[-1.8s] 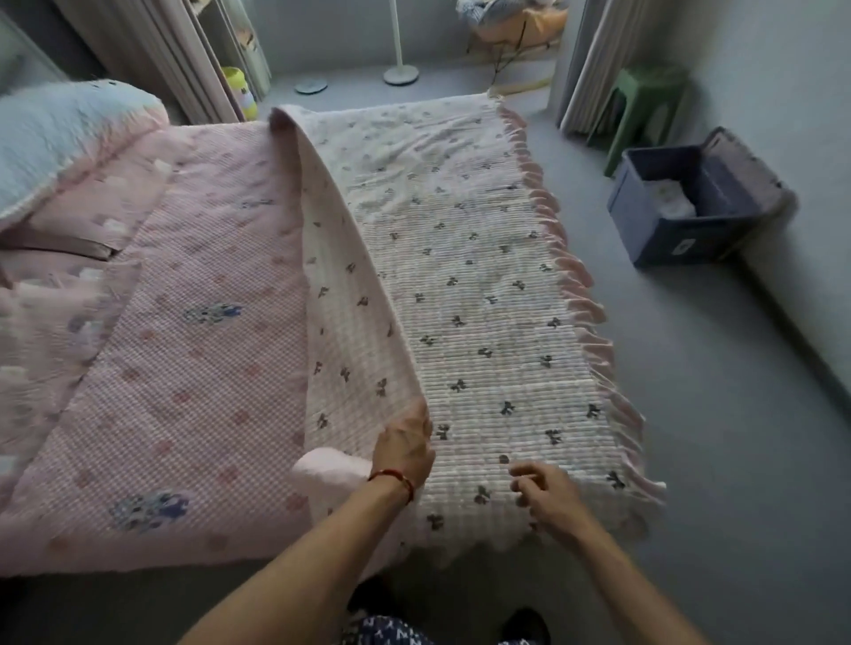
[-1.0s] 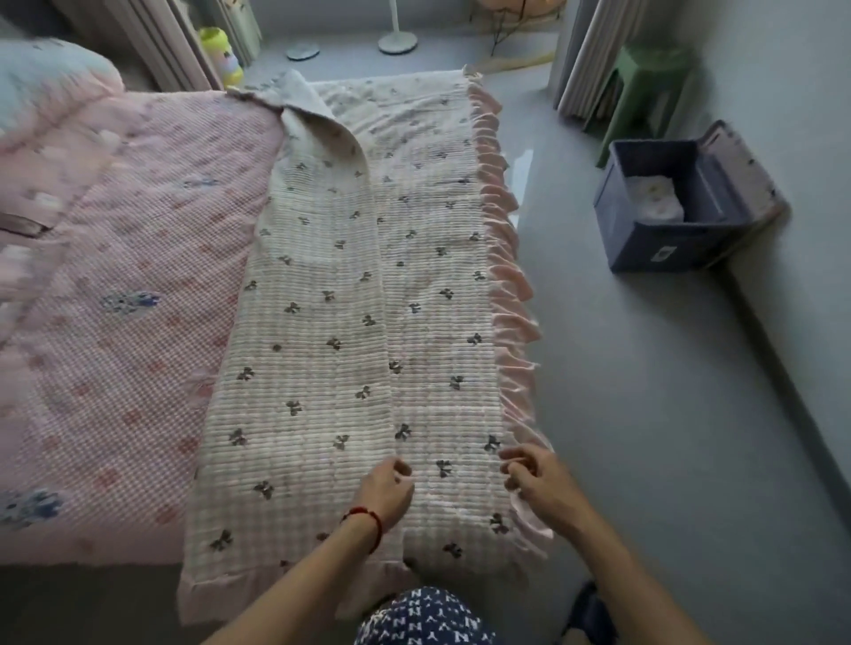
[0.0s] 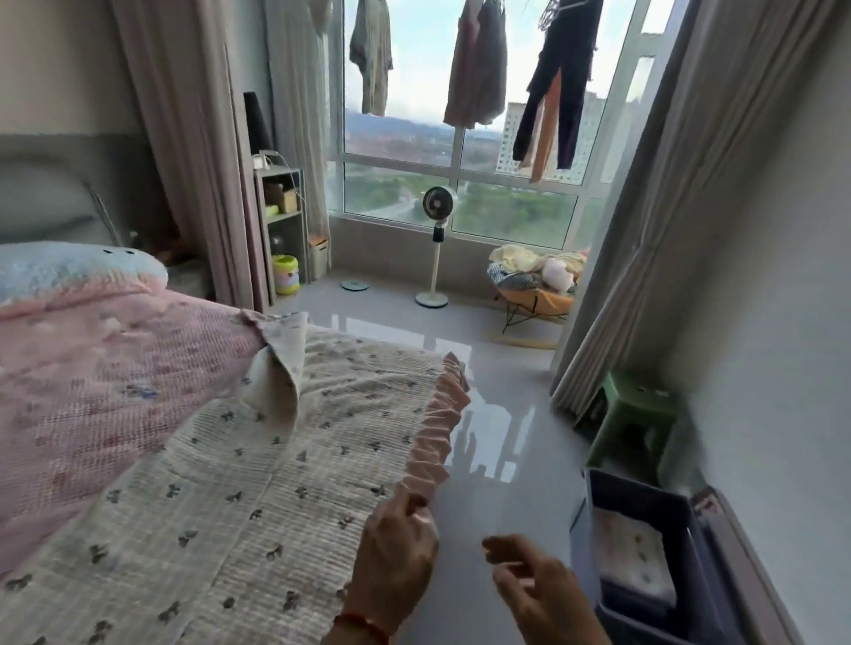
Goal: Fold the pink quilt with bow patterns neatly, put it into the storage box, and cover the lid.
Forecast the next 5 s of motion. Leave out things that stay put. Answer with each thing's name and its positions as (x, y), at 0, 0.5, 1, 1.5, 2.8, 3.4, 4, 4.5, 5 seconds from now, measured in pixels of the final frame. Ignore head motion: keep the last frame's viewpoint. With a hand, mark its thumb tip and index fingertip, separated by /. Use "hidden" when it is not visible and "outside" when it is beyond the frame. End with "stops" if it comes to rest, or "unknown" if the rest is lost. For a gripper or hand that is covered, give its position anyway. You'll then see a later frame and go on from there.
pink ruffled quilt with bow pattern: (233, 512) (233, 512) (233, 512) (233, 512) (314, 364) (310, 348) (332, 347) (377, 358) (387, 362)
left hand: (428, 530)/(435, 511) (456, 356)/(454, 345) (425, 299)/(420, 298) (403, 288)/(398, 284) (329, 311)/(312, 318) (324, 329)/(321, 339) (362, 344)/(369, 348) (420, 361)/(429, 364) (423, 377)/(427, 377)
right hand: (493, 572)/(480, 548) (492, 355)/(485, 346) (458, 303)/(450, 298) (436, 286)/(432, 283) (288, 320)/(274, 328) (288, 321)/(285, 319) (379, 303)/(377, 302) (435, 329)/(430, 327) (439, 352)/(442, 351)

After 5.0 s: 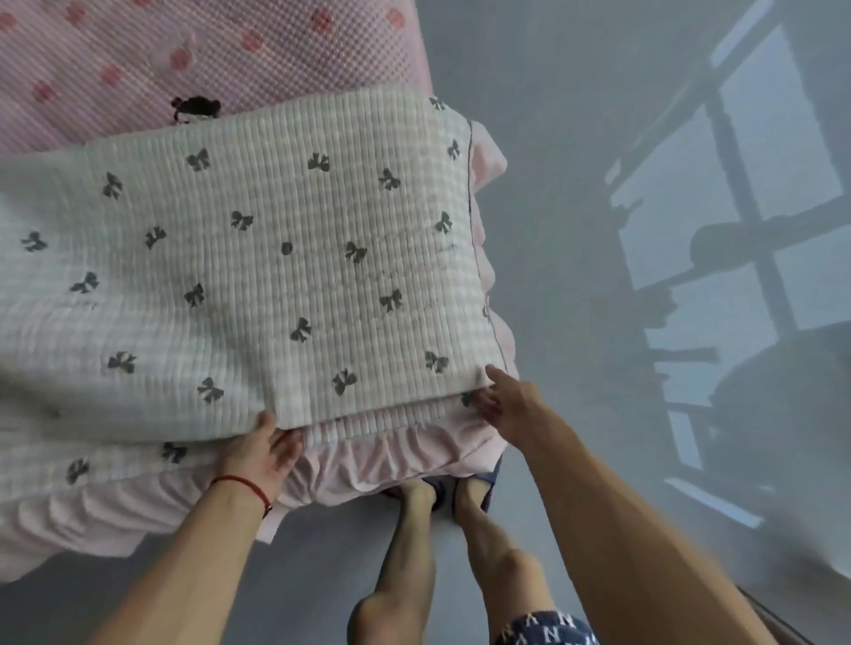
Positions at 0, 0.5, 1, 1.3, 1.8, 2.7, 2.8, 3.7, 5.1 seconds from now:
pink ruffled quilt with bow pattern: (213, 313) (225, 300) (205, 303) (185, 301) (202, 314) (199, 317) (198, 312) (211, 308) (68, 327)
left hand: (275, 411)/(290, 417) (288, 442)/(302, 449) (291, 447)/(298, 453) (268, 442)/(279, 473) (104, 456)/(69, 429) (67, 484)/(70, 436) (38, 462)/(37, 440) outside outside
right hand: (482, 376)/(483, 386) (501, 388)/(506, 392) (508, 393)/(515, 401) (352, 391)/(338, 352) (272, 415)/(261, 364) (265, 415)/(267, 376) (192, 415)/(203, 388) (106, 474)/(108, 486) outside

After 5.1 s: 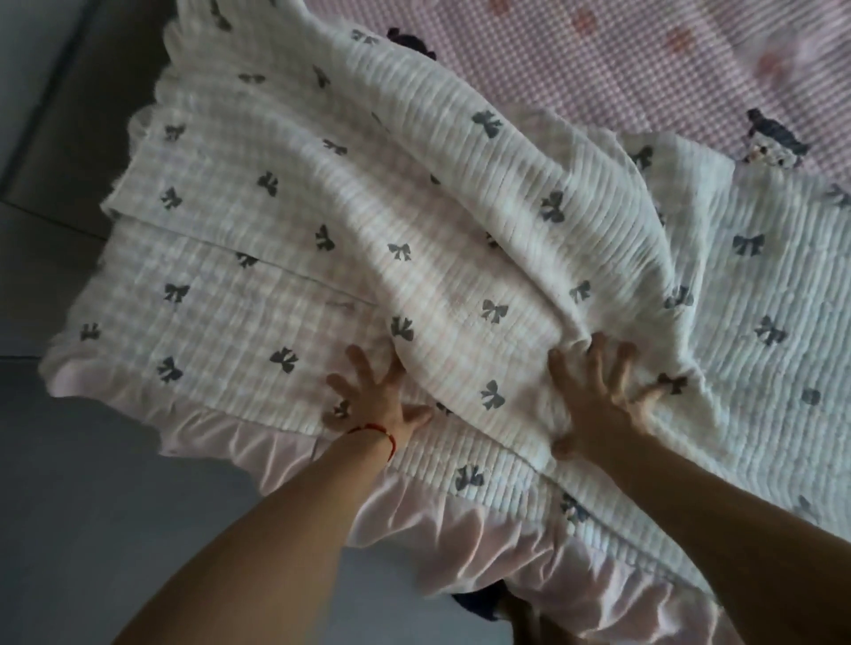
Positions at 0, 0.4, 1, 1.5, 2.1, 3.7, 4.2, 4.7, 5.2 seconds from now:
pink ruffled quilt with bow pattern: (532, 299) (501, 296) (429, 263) (346, 265) (347, 291) (413, 284) (335, 270) (376, 253) outside
left hand: (437, 411)/(398, 344) (424, 429)/(412, 352) (209, 202)/(212, 221) (72, 259)/(91, 264) (70, 318)/(80, 318) (218, 336)/(251, 250) (183, 301)/(243, 257) (232, 73)/(261, 44) outside
right hand: (545, 453)/(558, 347) (552, 466)/(570, 355) (377, 322)/(392, 275) (225, 333)/(257, 344) (255, 422)/(252, 422) (276, 401)/(298, 434) (131, 342)/(152, 381) (109, 308)/(113, 325) outside

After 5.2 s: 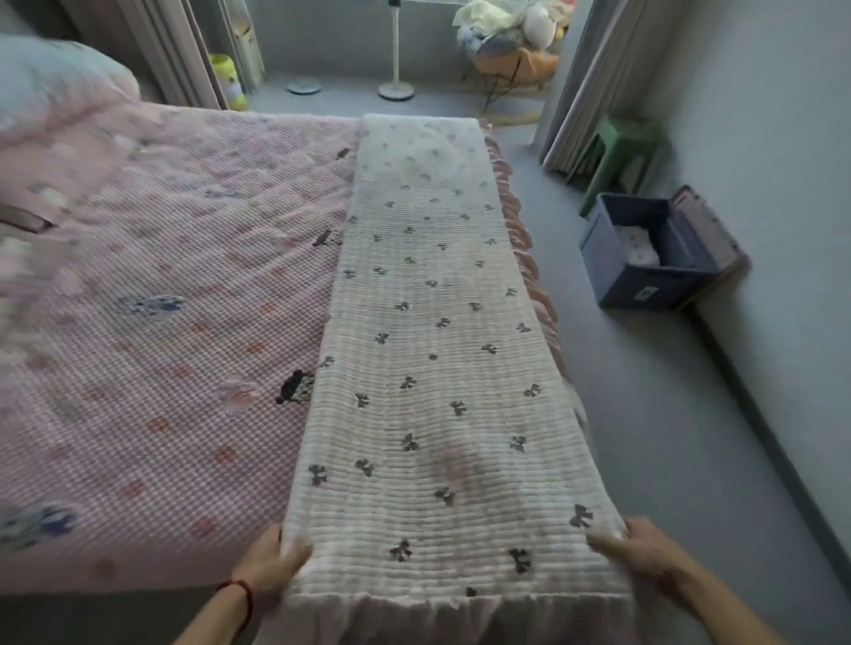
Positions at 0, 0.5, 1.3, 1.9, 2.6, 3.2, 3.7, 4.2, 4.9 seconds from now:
pink ruffled quilt with bow pattern: (432, 279) (446, 319) (445, 305) (438, 326) (441, 325) (437, 330) (436, 327) (435, 333) (443, 251)
left hand: (315, 542)/(304, 544) (281, 564)/(261, 566) (270, 537)/(253, 523) (310, 383)/(310, 384) (331, 371)/(324, 369) (400, 400)/(399, 370) (378, 386)/(375, 373) (357, 458)/(376, 424) (342, 305)/(324, 301)
right hand: (576, 541)/(600, 554) (614, 559)/(625, 563) (601, 509)/(632, 515) (538, 385)/(555, 390) (536, 371)/(541, 369) unknown

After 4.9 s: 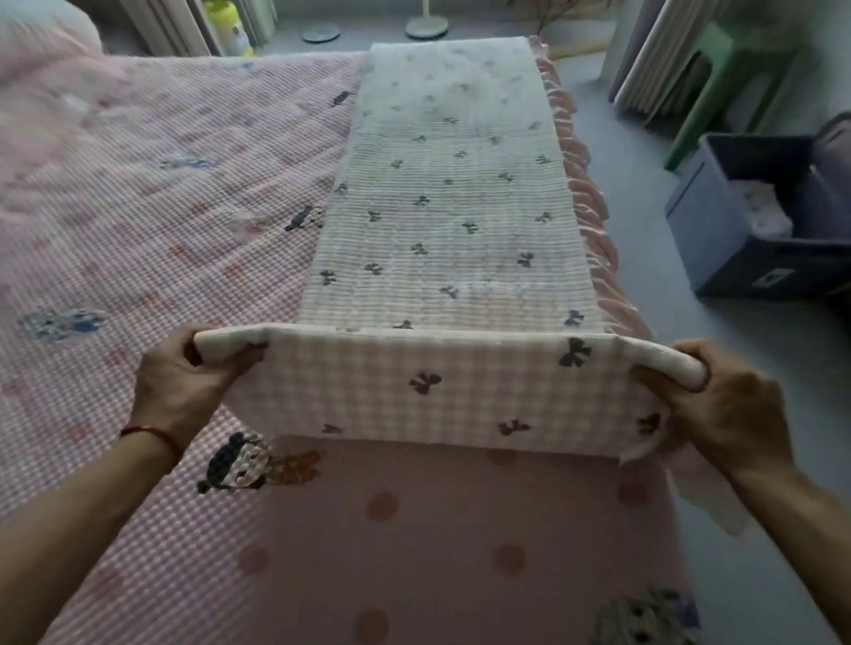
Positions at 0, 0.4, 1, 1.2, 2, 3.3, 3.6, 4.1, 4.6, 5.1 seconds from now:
pink ruffled quilt with bow pattern: (452, 246) (451, 238) (458, 238) (467, 244) (470, 233) (453, 258) (461, 255) (479, 192) (473, 133) (454, 142)
left hand: (264, 354)/(238, 344) (307, 272)/(295, 283) (317, 290)/(308, 306) (318, 284)/(295, 293) (450, 294)/(407, 289) (353, 337)/(314, 356) (436, 355)/(441, 376) (430, 254)/(413, 288) (460, 183)/(445, 189) (460, 188)/(434, 184)

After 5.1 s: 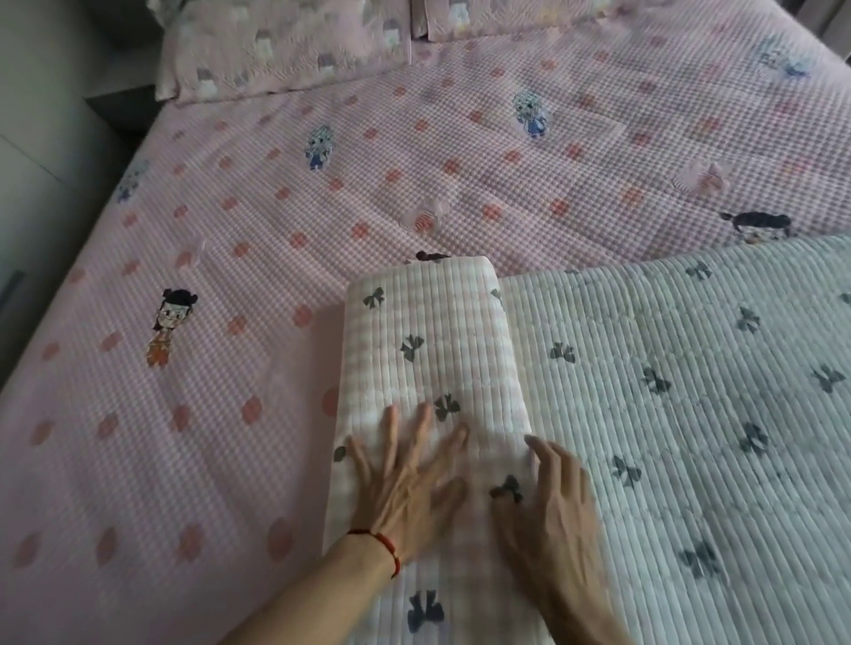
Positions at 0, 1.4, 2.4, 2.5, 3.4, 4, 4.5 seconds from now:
pink ruffled quilt with bow pattern: (585, 446) (576, 490) outside outside outside (828, 426) outside
left hand: (463, 470)/(460, 419) (385, 471)/(329, 434) (718, 387)/(664, 346) (832, 407)/(764, 362) (688, 394)/(672, 346) (667, 428)/(583, 400) (748, 459)/(671, 414)
right hand: (507, 490)/(527, 446) (521, 559)/(528, 493) (693, 531)/(639, 552) (797, 509)/(734, 526) (774, 474)/(785, 410) (759, 472)/(750, 411) (800, 479)/(782, 413)

